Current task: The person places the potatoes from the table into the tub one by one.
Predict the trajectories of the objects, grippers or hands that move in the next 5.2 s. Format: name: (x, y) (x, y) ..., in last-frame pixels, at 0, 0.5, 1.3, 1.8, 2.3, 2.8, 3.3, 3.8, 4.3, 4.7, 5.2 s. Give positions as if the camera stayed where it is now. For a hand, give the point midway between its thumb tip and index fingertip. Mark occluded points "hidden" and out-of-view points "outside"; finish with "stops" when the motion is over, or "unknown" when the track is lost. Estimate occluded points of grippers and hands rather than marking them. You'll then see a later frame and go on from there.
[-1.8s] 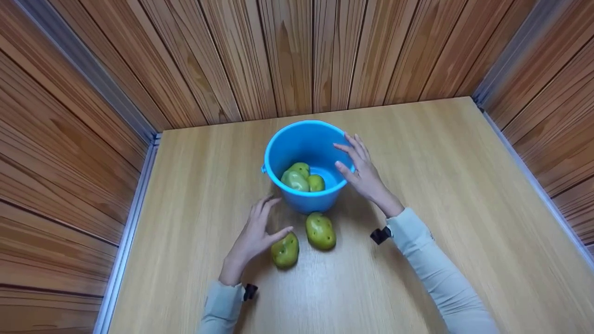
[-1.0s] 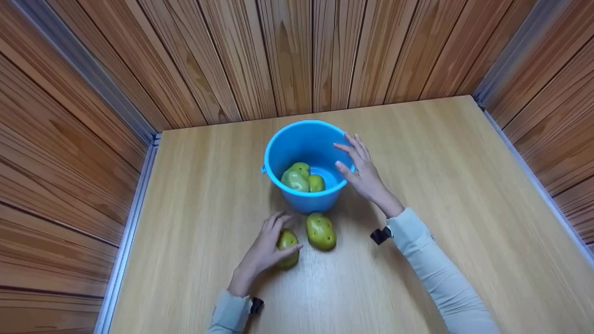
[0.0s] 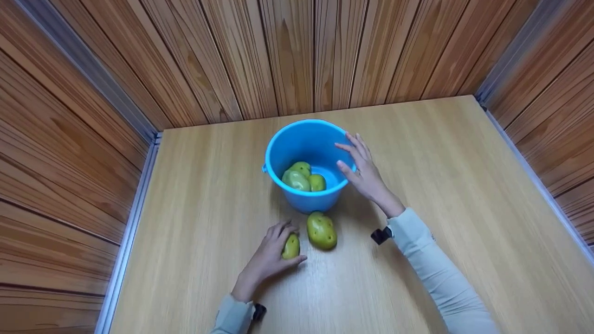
yellow-green potato: (289, 247) (288, 247) (288, 246) (287, 241) (285, 234) (286, 227) (288, 223) (288, 219) (285, 219) (283, 215) (287, 211)
left hand: (306, 243) (306, 246) (304, 244) (302, 240) (300, 232) (302, 226) (305, 223) (305, 219) (302, 218) (301, 215) (305, 211)

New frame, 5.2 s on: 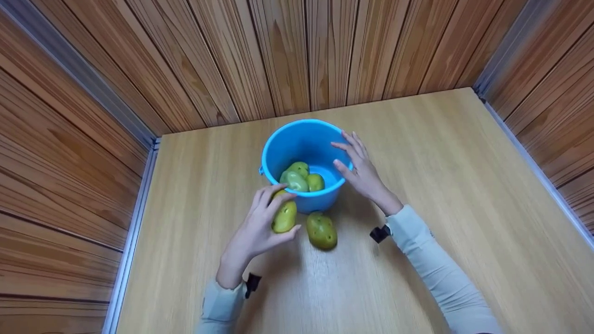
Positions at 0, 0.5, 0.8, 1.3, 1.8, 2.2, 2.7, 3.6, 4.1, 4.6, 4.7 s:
yellow-green potato: (283, 212) (283, 208) (283, 205) (285, 198) (289, 189) (289, 180) (290, 172) (294, 167) (299, 165) (318, 175) (318, 175)
left hand: (302, 212) (303, 207) (304, 205) (306, 198) (310, 190) (312, 181) (313, 173) (320, 166) (323, 164) (319, 157) (319, 159)

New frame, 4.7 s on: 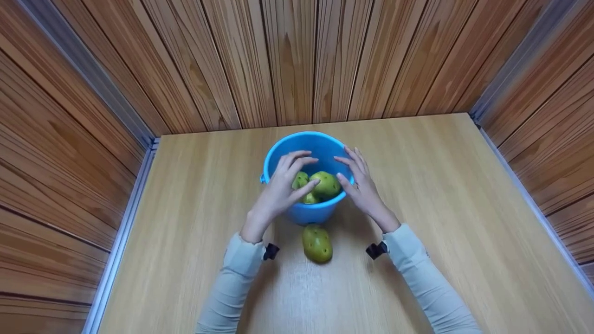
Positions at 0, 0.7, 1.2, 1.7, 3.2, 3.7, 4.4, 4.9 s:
left hand: (322, 172) (318, 176) (315, 180) (313, 190) (324, 223) (326, 231) (331, 238) (335, 242)

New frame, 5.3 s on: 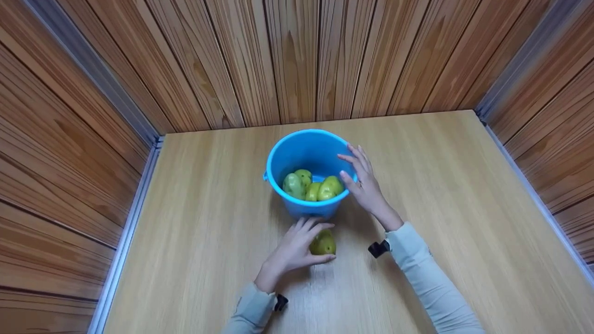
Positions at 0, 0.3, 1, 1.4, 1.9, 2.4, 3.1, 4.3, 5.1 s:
left hand: (339, 242) (339, 243) (336, 245) (336, 245) (338, 247) (340, 248) (338, 249) (338, 257) (342, 258)

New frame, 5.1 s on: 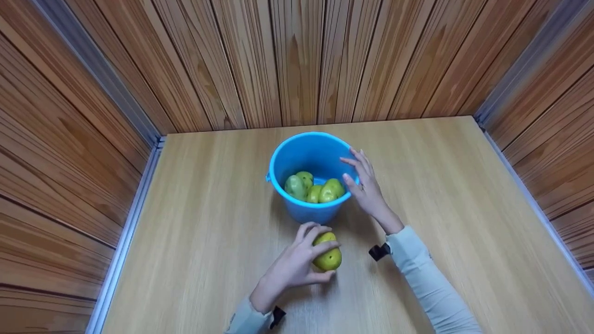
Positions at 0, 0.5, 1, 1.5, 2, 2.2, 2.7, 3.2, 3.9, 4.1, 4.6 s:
large spotted green potato: (326, 251) (326, 251) (325, 245) (320, 227) (316, 211) (314, 206) (314, 195) (312, 189) (309, 182) (309, 182) (308, 177)
left hand: (343, 260) (344, 260) (343, 254) (338, 234) (333, 219) (332, 212) (332, 201) (330, 195) (326, 186) (325, 187) (324, 182)

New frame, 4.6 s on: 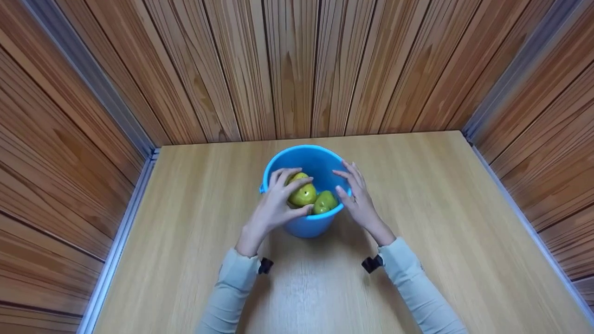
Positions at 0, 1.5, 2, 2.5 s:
left hand: (317, 194) (309, 184) (302, 182) (300, 186)

